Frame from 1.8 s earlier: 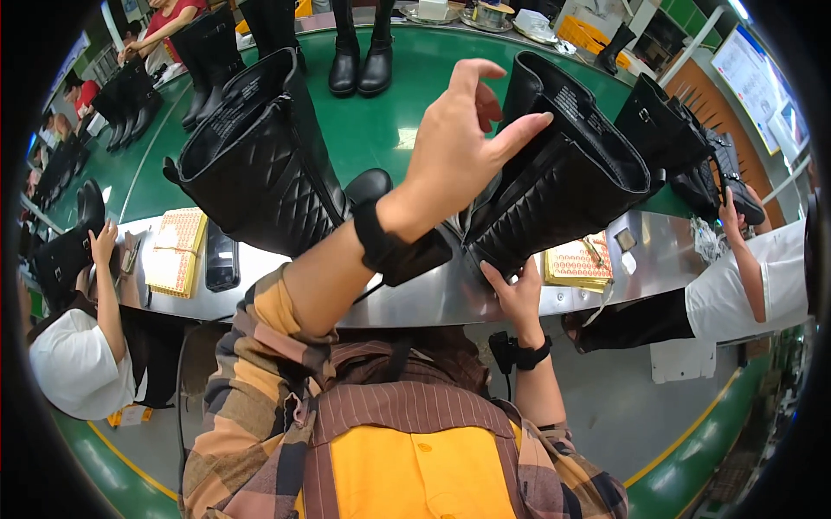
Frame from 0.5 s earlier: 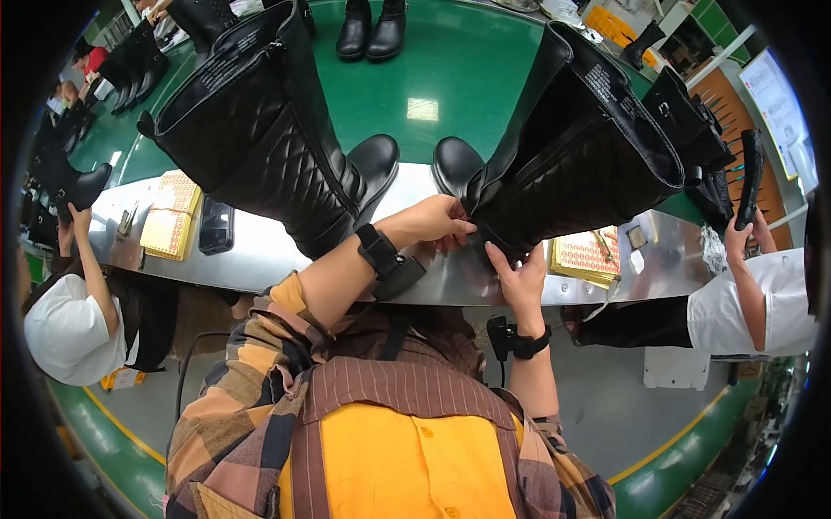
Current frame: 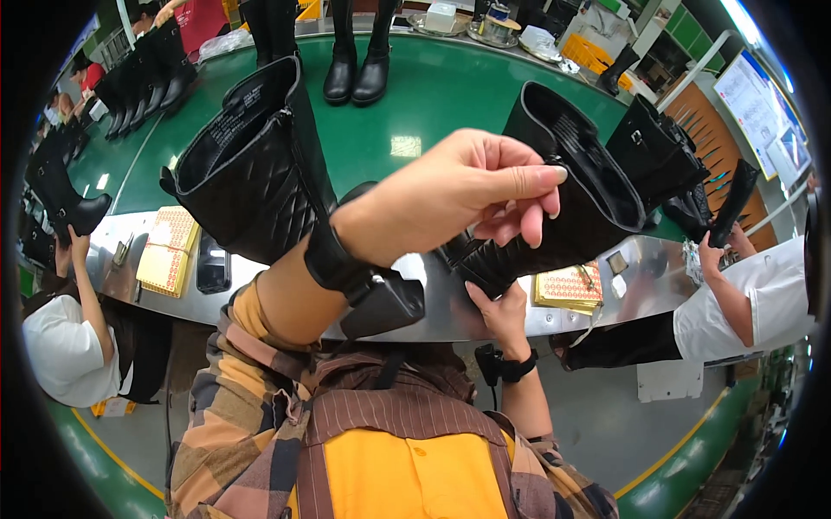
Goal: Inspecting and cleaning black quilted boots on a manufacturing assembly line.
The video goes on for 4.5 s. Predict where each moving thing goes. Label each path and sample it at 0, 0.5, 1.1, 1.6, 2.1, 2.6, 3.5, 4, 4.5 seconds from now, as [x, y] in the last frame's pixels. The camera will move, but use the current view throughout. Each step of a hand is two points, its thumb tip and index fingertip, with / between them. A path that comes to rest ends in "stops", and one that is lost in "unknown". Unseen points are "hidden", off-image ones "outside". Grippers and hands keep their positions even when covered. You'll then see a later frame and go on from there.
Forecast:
black quilted tall boot (first pair, left foot): [260, 175] [260, 175] [269, 232] [255, 220] [328, 142] [403, 261] [339, 107] [351, 114] [354, 111]
black quilted tall boot (first pair, right foot): [571, 195] [536, 195] [511, 236] [534, 231] [312, 249] [485, 251] [437, 107] stops
left hand: [532, 168]/[529, 210] [314, 314]/[291, 290] [331, 263]/[354, 246] [350, 263]/[364, 241] [343, 282]/[346, 239] [338, 184]/[370, 184] [311, 179]/[339, 169] [318, 178]/[345, 173] [318, 181]/[340, 174]
right hand: [471, 286]/[489, 264] [469, 289]/[476, 261] [468, 276]/[443, 261] [445, 268]/[437, 247] [437, 200]/[424, 184] [456, 191]/[420, 184] [465, 188]/[437, 179] unknown

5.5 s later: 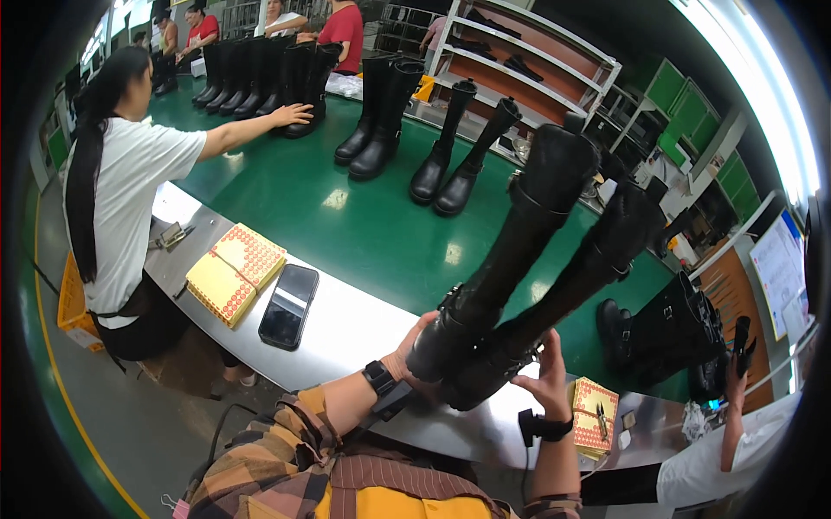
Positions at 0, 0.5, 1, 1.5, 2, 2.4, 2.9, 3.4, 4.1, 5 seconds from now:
black quilted tall boot (first pair, left foot): [500, 266] [568, 350] [566, 178] [542, 188] stops
black quilted tall boot (first pair, right foot): [565, 292] [569, 319] [537, 187] [515, 176] stops
pair of black quilted buckled boots: [662, 331] [662, 331] [662, 331] [662, 331] [662, 331] [649, 335] [640, 326] [475, 192] [148, 187] [148, 187]
black quilted tall boot (third pair, left foot): hidden hidden hidden hidden hidden hidden hidden hidden [686, 342] [667, 345]
black quilted tall boot (third pair, right foot): hidden hidden hidden hidden hidden hidden hidden hidden [708, 331] [687, 322]
left hand: [452, 314]/[482, 312] [465, 339]/[486, 355] [451, 339]/[461, 345] [447, 341]/[457, 346] [443, 332]/[451, 340] [450, 337]/[456, 344] [462, 340]/[463, 345] [462, 340]/[465, 345] [449, 335]/[453, 343] [441, 330]/[449, 342]
right hand: [508, 380]/[545, 319] [535, 387]/[541, 352] [531, 199]/[562, 194] [484, 260]/[502, 240] [561, 317]/[577, 292] [679, 334]/[694, 331] [669, 304]/[686, 298] [536, 146]/[564, 152] [559, 255]/[573, 226] [695, 339]/[708, 339]

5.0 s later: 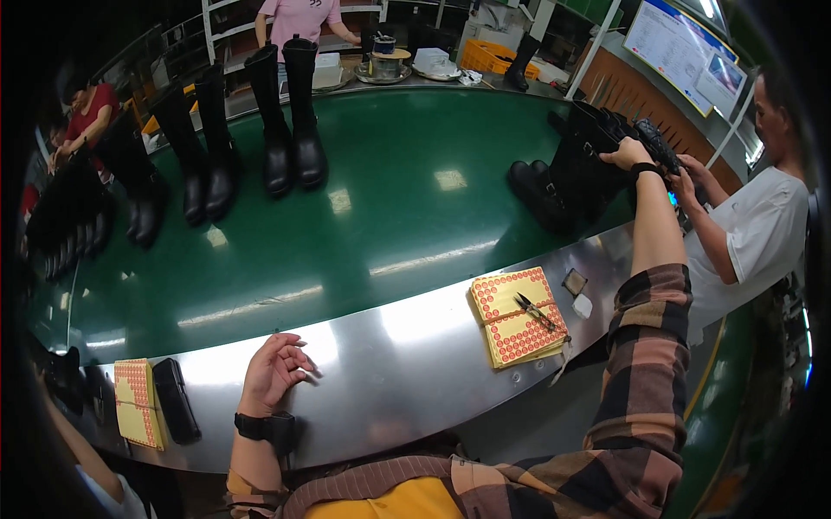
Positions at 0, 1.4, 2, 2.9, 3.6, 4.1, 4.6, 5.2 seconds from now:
black quilted tall boot (third pair, left foot): [571, 179] [355, 367] [371, 370] [364, 382] [225, 372] [191, 405] [180, 369] [169, 378]
black quilted tall boot (third pair, right foot): [578, 145] [383, 468] [383, 468] [383, 468] [447, 345] [482, 304] [474, 323] [474, 323]
left hand: [280, 337]/[296, 342] [325, 401]/[325, 359] [322, 403]/[325, 360] [308, 398]/[327, 362] [252, 376]/[287, 374] [293, 442]/[235, 411] [286, 426]/[263, 402] [282, 421]/[266, 404]
right hand: [602, 156]/[620, 149] [529, 344]/[534, 300] [547, 343]/[552, 303] [526, 361]/[531, 319] [415, 408]/[426, 374] [444, 360]/[463, 342] [303, 408]/[310, 401] [273, 395]/[287, 415]

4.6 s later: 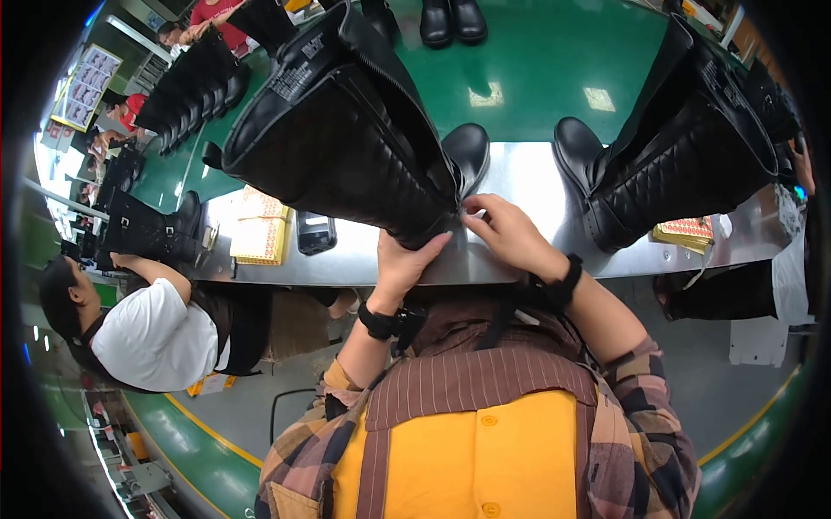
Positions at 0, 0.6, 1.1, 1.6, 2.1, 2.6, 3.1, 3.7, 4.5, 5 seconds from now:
black quilted tall boot (third pair, left foot): [357, 143] [341, 150] [352, 132] [358, 142] [363, 139] [350, 137] [378, 128] [334, 179] [291, 151] [344, 116]
left hand: [444, 239]/[425, 212] [443, 231]/[429, 213] [450, 231]/[428, 210] [448, 231]/[423, 207] [449, 230]/[418, 203] [449, 231]/[419, 202] [453, 219]/[430, 192] [445, 237]/[437, 206] [432, 253]/[404, 203] [451, 240]/[410, 192]
right hand: [474, 217]/[480, 215] [450, 194]/[455, 222] [420, 129]/[432, 178] [391, 72]/[373, 25] [406, 117]/[426, 82] [392, 100]/[418, 147] [490, 177]/[490, 179] [505, 166]/[538, 114] [469, 119]/[475, 112] [481, 133]/[467, 137]

